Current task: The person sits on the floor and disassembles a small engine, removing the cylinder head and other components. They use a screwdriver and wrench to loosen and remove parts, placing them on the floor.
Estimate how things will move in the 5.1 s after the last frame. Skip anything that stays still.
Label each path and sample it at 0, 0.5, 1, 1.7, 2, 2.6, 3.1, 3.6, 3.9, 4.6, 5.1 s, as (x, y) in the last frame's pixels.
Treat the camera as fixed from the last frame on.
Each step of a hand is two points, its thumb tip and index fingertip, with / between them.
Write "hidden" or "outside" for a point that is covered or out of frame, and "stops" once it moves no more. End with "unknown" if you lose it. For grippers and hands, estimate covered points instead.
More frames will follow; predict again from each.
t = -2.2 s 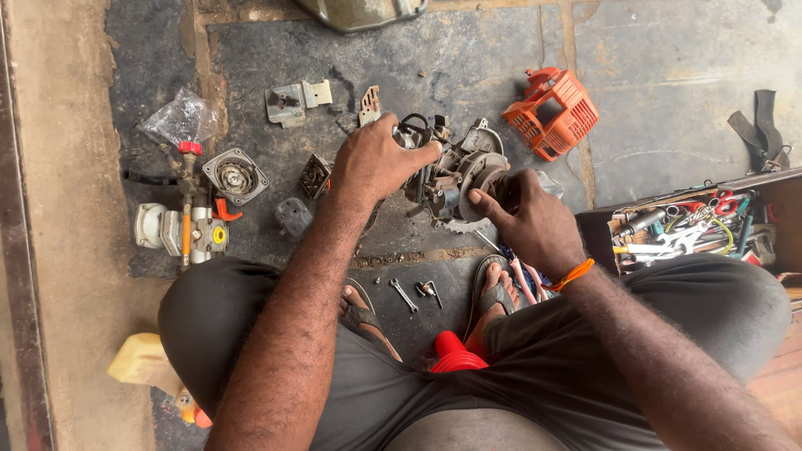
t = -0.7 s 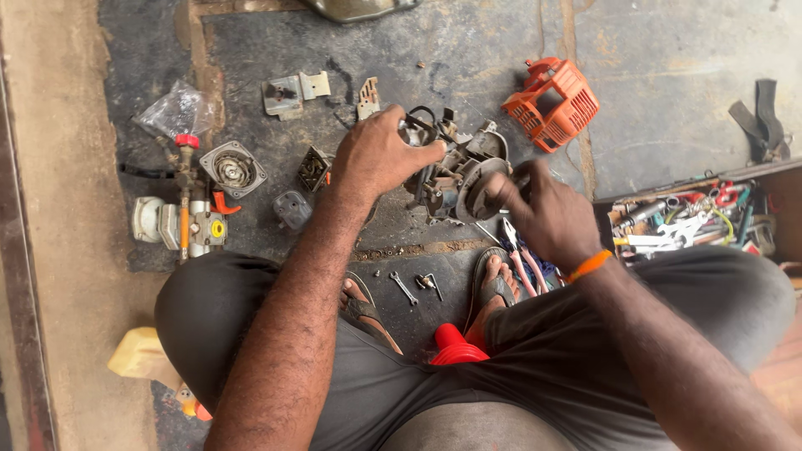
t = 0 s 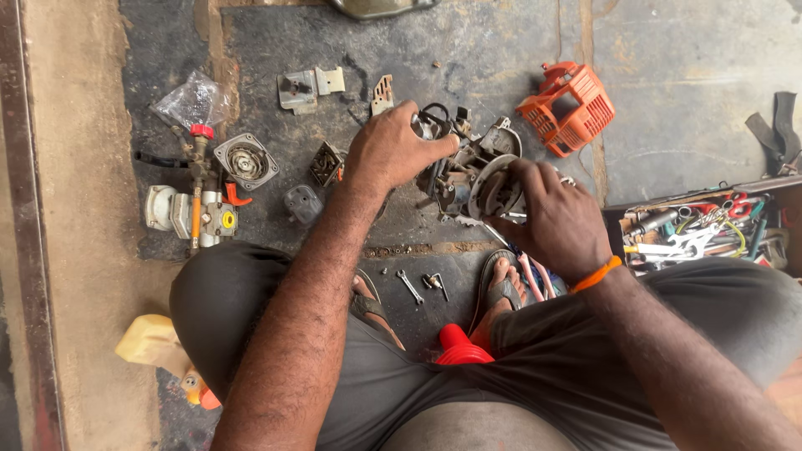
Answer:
small metal engine block with flywheel: (466, 169) (465, 165) (466, 165) (468, 164) (468, 164) (469, 159) (482, 161) (503, 167) (500, 164) (508, 169) (475, 164)
left hand: (455, 143)/(410, 111) (449, 138)/(402, 106) (455, 138)/(403, 105) (454, 140)/(403, 106) (453, 138)/(402, 107) (450, 131)/(403, 118) (454, 121)/(416, 144) (474, 138)/(441, 176) (474, 127)/(442, 156) (501, 139)/(461, 128) (460, 135)/(407, 107)
right hand: (489, 224)/(520, 170) (494, 223)/(527, 160) (497, 221)/(532, 150) (486, 220)/(519, 152) (484, 213)/(517, 154) (487, 198)/(529, 144) (512, 188)/(547, 130) (537, 194)/(554, 136) (537, 199)/(555, 155) (512, 223)/(549, 149) (499, 209)/(520, 128)

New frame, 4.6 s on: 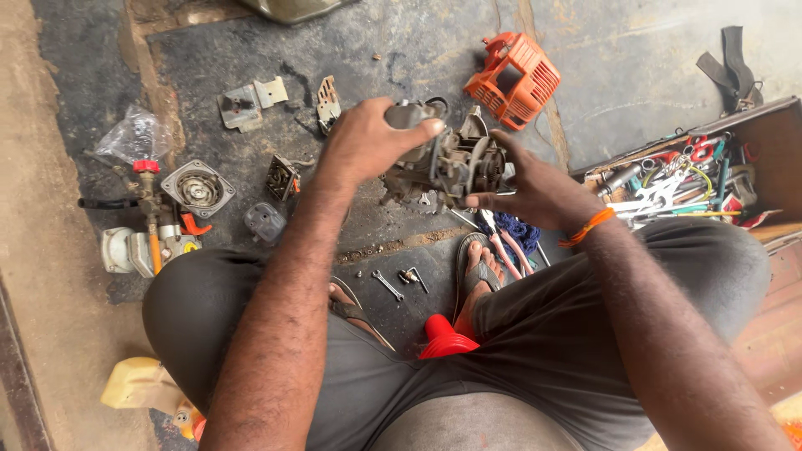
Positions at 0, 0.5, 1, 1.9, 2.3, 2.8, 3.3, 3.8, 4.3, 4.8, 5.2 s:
small metal engine block with flywheel: (445, 157) (414, 157) (414, 157) (415, 155) (415, 155) (415, 155) (415, 155) (415, 155) (421, 157) (425, 156) (429, 156)
teal T-handle screwdriver: hidden hidden hidden hidden hidden hidden hidden hidden (520, 128) (475, 131) (480, 143)
left hand: (438, 126)/(402, 120) (402, 127)/(348, 107) (401, 129)/(341, 112) (340, 111)/(325, 115) (313, 109)/(313, 114) (268, 106)/(271, 112) (292, 100)/(296, 100) (359, 91)/(336, 93) (402, 90)/(372, 100) (418, 98)/(378, 103) (416, 97)/(377, 106)
right hand: (467, 208)/(493, 127) (452, 196)/(459, 111) (679, 100)/(693, 60) (546, 235)/(546, 253) (527, 239)/(545, 226) (515, 223)/(520, 209) (538, 286)/(533, 271) (673, 209)/(670, 199) (528, 88)/(541, 91) (491, 88)/(510, 96) (494, 109)/(515, 114)

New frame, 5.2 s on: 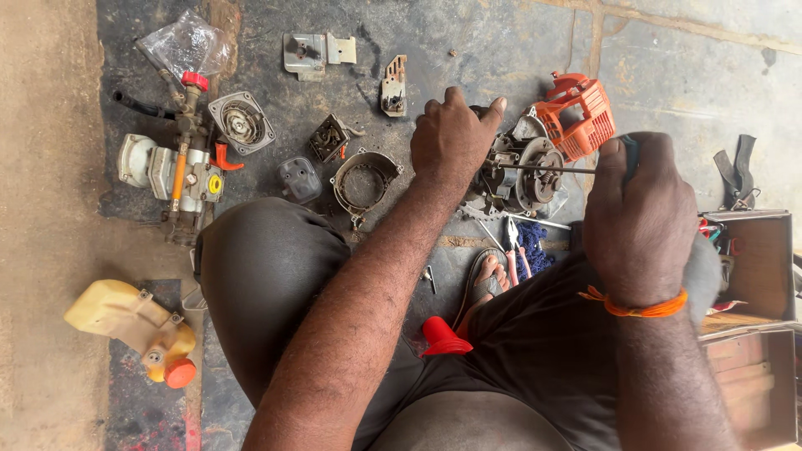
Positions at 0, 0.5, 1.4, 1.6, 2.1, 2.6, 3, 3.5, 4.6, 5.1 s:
teal T-handle screwdriver: (579, 169) (576, 167) (572, 167) (567, 167) (576, 174) (590, 178) (591, 173) stops
left hand: (503, 105)/(453, 101) (502, 122)/(456, 98) (488, 124)/(460, 110) (497, 116)/(441, 86) (496, 124)/(459, 108) (503, 124)/(469, 117) (508, 121)/(469, 114) (508, 127)/(473, 118) (504, 128)/(471, 119) (505, 124)/(469, 111)
right hand: (610, 143)/(623, 154) (592, 126)/(627, 170) (547, 177)/(592, 138) (571, 189)/(602, 149) (601, 195)/(615, 173) (608, 224)/(632, 123) (619, 165)/(576, 198) (606, 204)/(600, 191) (639, 161)/(625, 172) (624, 189)/(644, 139)

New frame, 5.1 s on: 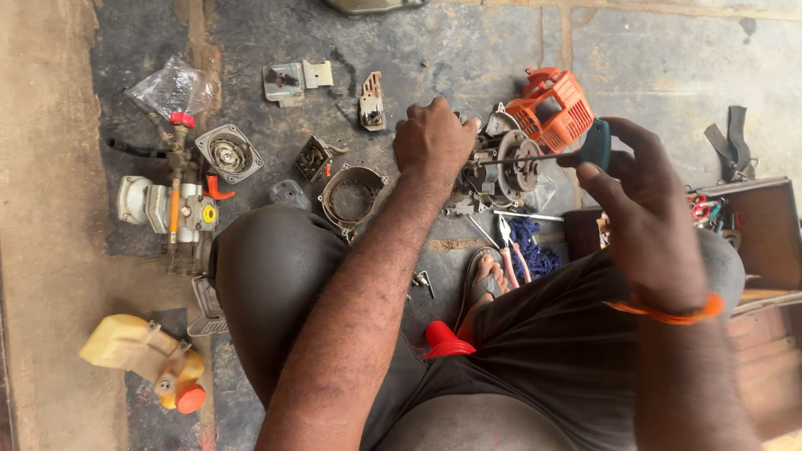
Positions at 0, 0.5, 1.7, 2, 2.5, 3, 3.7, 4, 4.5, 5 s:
left hand: (477, 124)/(442, 117) (475, 122)/(435, 112) (478, 123)/(437, 111) (478, 123)/(438, 106) (478, 122)/(436, 106) (477, 118)/(435, 105) stops
right hand: (585, 172)/(598, 122) (589, 170)/(592, 127) (616, 156)/(585, 146) (587, 156)/(589, 153) (590, 180)/(591, 134) (584, 176)/(595, 155) (584, 167)/(607, 133) (590, 190)/(596, 144) (593, 182)/(583, 165) (588, 184)/(574, 170)

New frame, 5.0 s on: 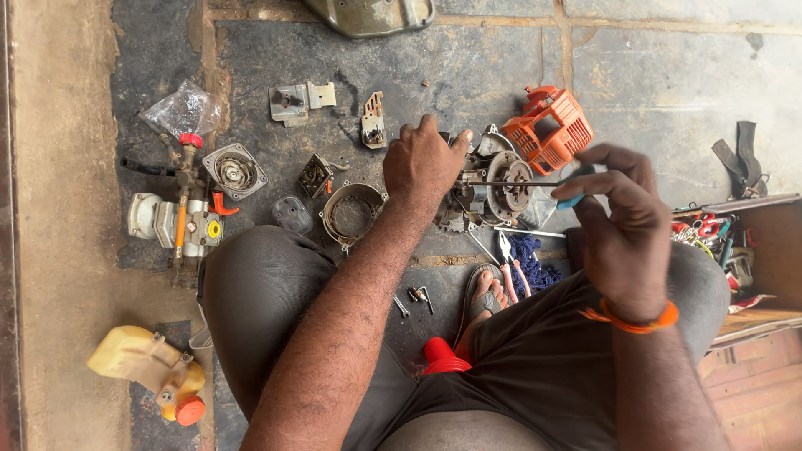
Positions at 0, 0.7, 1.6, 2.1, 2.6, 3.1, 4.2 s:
teal T-handle screwdriver: (536, 184) (534, 177) (529, 175) (536, 174) (534, 171) (553, 167) (546, 167)
left hand: (467, 137)/(427, 123) (463, 134)/(426, 128) (447, 188)/(457, 159) (455, 198)/(467, 179) (455, 195)/(462, 177) (457, 194)/(461, 180) (461, 199)/(468, 180)
right hand: (575, 204)/(559, 191) (552, 193)/(590, 144) (558, 196)/(552, 165) (591, 194)/(568, 174) (581, 190)/(557, 160) (593, 164)/(592, 142) (573, 159)/(590, 127)

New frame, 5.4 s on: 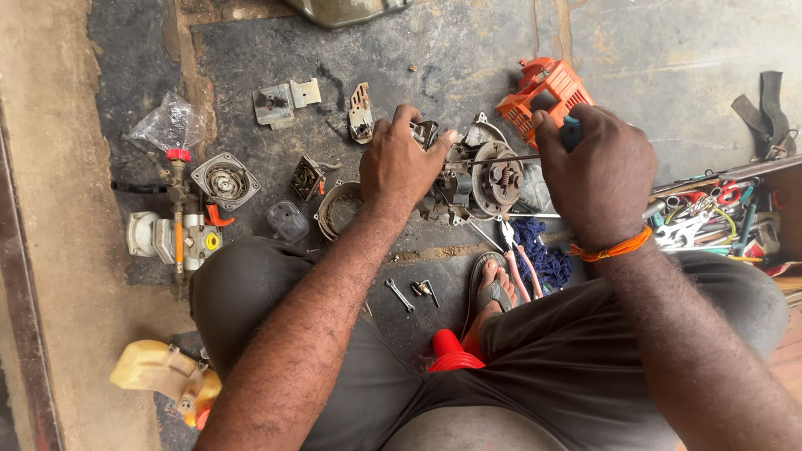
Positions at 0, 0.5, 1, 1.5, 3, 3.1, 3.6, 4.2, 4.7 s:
teal T-handle screwdriver: (524, 158) (520, 160) (525, 154) (526, 159) (538, 154) (539, 153) (546, 154) (527, 157) (532, 156)
left hand: (449, 139)/(415, 122) (447, 144)/(422, 124) (445, 140)/(420, 123) (447, 142)/(406, 135) (452, 143)/(416, 119) (451, 144)/(415, 119) (453, 141)/(419, 120) (446, 143)/(415, 126) (449, 143)/(417, 127)
right hand: (538, 119)/(567, 144) (549, 125)/(571, 149) (515, 163)/(567, 134) (552, 113)/(543, 108) (567, 178)/(577, 147) (582, 184)/(595, 147) (603, 170)/(604, 133) (582, 151)/(560, 132) (558, 139)/(574, 138)

